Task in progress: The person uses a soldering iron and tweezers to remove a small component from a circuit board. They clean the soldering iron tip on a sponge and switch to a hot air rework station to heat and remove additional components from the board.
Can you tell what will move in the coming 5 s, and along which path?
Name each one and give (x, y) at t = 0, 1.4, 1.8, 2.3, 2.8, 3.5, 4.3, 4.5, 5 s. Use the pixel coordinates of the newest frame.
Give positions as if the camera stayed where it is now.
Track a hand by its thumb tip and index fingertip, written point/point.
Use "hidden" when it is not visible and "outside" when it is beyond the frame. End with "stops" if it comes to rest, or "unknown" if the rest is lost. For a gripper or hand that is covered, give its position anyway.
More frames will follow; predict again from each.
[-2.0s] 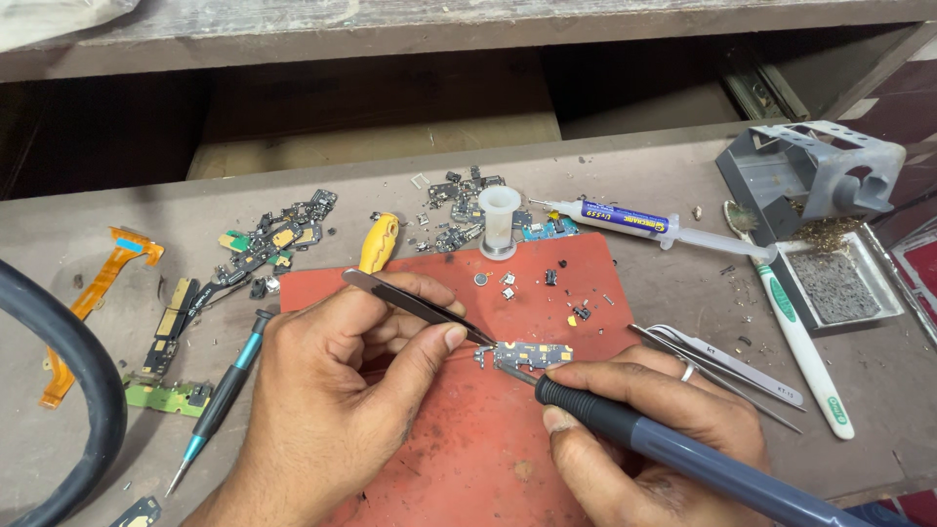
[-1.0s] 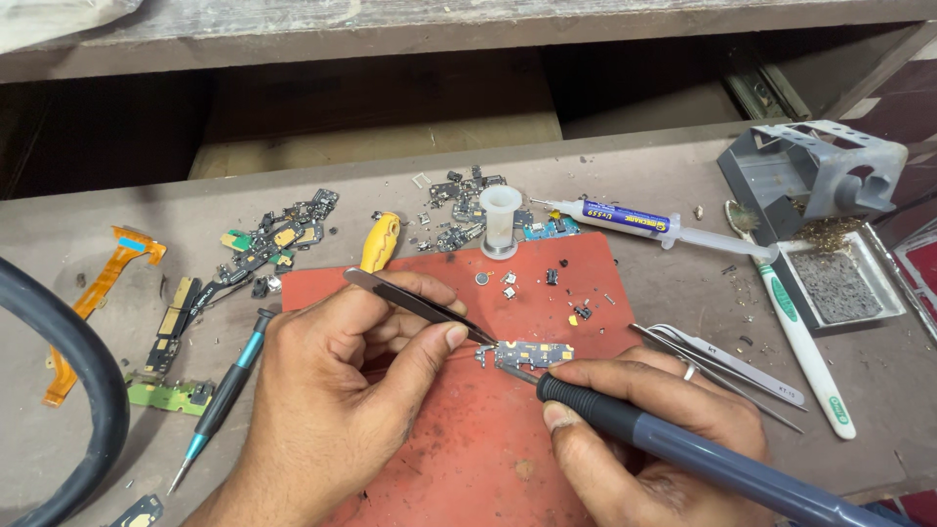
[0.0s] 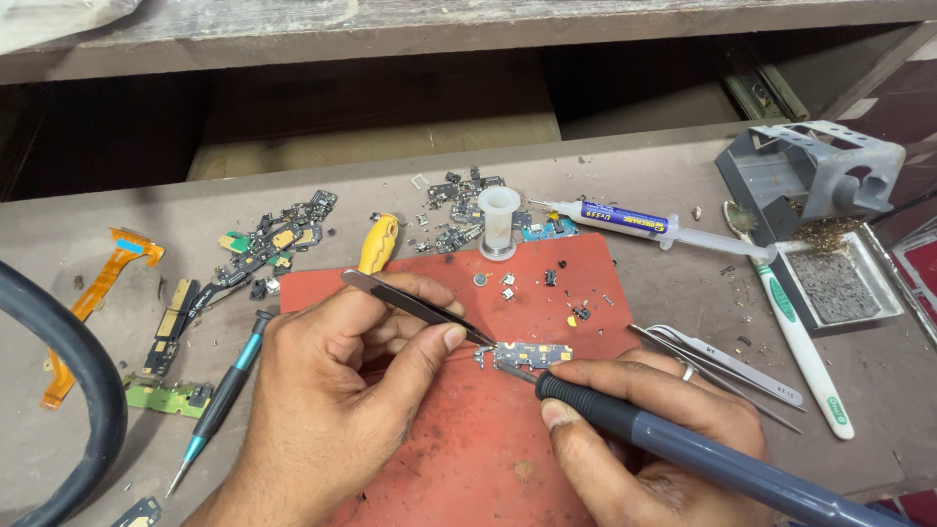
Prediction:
blue-grey soldering iron: (688, 451) (686, 450) (690, 453) (690, 453) (721, 434) (727, 432) (756, 423) (765, 429) (828, 448)
black tweezers: (416, 306) (415, 306) (417, 306) (417, 306) (419, 304) (423, 305) (416, 301) (418, 297) (445, 313)
left hand: (442, 335)/(440, 309) (442, 336)/(440, 311) (442, 335)/(441, 311) (442, 335)/(441, 310) (446, 334)/(445, 313) (450, 331)/(447, 313) (445, 325)/(443, 293) (447, 320)/(437, 284) (470, 343)/(465, 311)
right hand: (563, 417)/(563, 376) (560, 417)/(562, 374) (562, 419)/(561, 378) (562, 418)/(561, 378) (588, 405)/(590, 368) (596, 396)/(594, 360) (623, 376)/(612, 348) (634, 367)/(626, 335) (696, 387)/(688, 341)

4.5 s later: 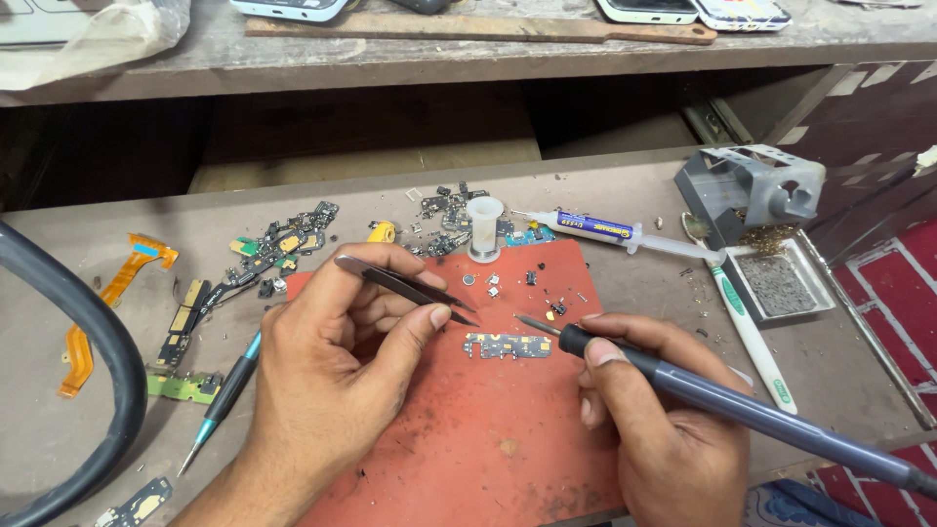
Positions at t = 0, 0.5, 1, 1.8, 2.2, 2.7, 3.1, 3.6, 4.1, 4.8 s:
blue-grey soldering iron: (710, 398) (759, 409) (777, 422) (757, 419) stops
black tweezers: (406, 290) (429, 302) (467, 330) (447, 331) (439, 322) (466, 373) (458, 399) (453, 347) (460, 303) (460, 280)
small dark circuit board with gold pads: (508, 346) (508, 346) (521, 352) (512, 352) (512, 401) (520, 405) (517, 405) (522, 391) (511, 388) (510, 363)
left hand: (431, 310)/(422, 278) (452, 328)/(447, 299) (476, 356)/(473, 331) (464, 356)/(458, 333) (459, 353)/(454, 320) (476, 414)/(475, 379) (472, 426)/(471, 392) (465, 389)/(466, 359) (473, 319)/(471, 303) (474, 316)/(458, 300)
right hand: (599, 351)/(592, 324) (650, 364)/(643, 325) (650, 373)/(643, 336) (646, 375)/(637, 339) stops

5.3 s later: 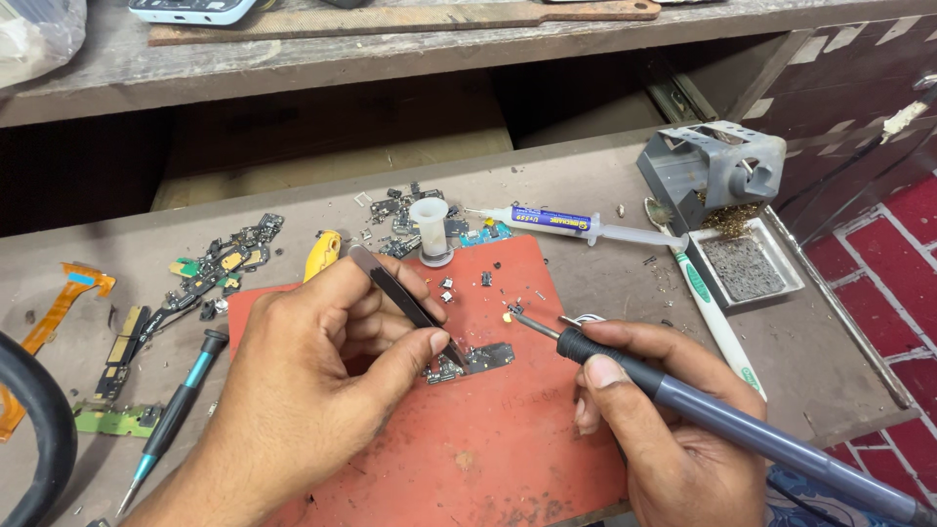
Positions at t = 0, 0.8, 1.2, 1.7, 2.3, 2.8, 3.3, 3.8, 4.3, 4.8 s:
blue-grey soldering iron: (703, 410) (769, 397) outside outside (894, 272) (894, 269) (931, 279) (912, 274) outside outside
black tweezers: (408, 306) (429, 261) (736, 73) (833, 39) (758, 132) (755, 132) (745, 133) (741, 132) stops
left hand: (427, 344)/(420, 315) (456, 296)/(452, 257) (734, 127)/(741, 77) (838, 77)/(848, 38) (714, 147)/(779, 125) (725, 140)/(772, 125) (731, 146)/(767, 118) (732, 153)/(759, 121) stops
right hand: (597, 372)/(588, 337) (692, 352)/(671, 314) (885, 254)/(882, 233) (825, 224)/(827, 203) (799, 226)/(807, 208) (798, 226)/(809, 200) (811, 230)/(815, 207) (809, 230)/(818, 202) (819, 234)/(827, 211) (821, 219)/(822, 198)

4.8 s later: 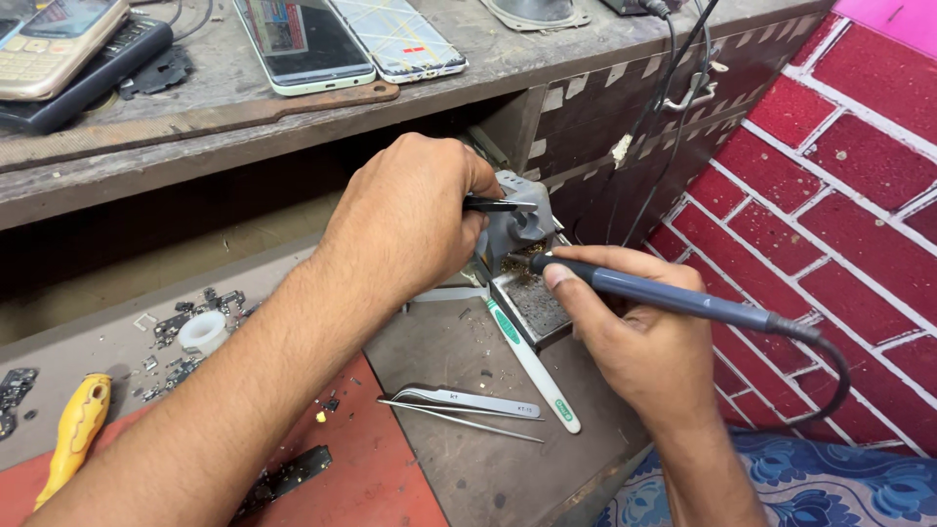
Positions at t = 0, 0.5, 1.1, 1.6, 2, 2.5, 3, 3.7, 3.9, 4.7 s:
blue-grey soldering iron: (651, 293) (617, 322) (624, 307) (640, 314) (636, 302) (707, 312) (724, 222) (613, 242) (610, 249) (590, 241)
black tweezers: (483, 205) (479, 202) (477, 204) (479, 204) (481, 204) (482, 207) (431, 161) (398, 184) (403, 187) (367, 279)
left hand: (474, 221)/(496, 192) (473, 223)/(492, 191) (474, 225)/(495, 193) (474, 223)/(494, 191) (474, 227)/(495, 194) (476, 225)/(498, 191) (446, 179)/(449, 147) (424, 199)/(427, 146) (421, 204)/(429, 153) (356, 277)/(347, 226)
right hand: (551, 272)/(553, 249) (542, 286)/(550, 263) (547, 275)/(555, 253) (551, 286)/(556, 262) (540, 279)/(547, 252) (630, 281)/(613, 273) (614, 218)/(614, 196) (545, 232)/(550, 213) (538, 250)/(569, 195) (414, 318)/(416, 287)

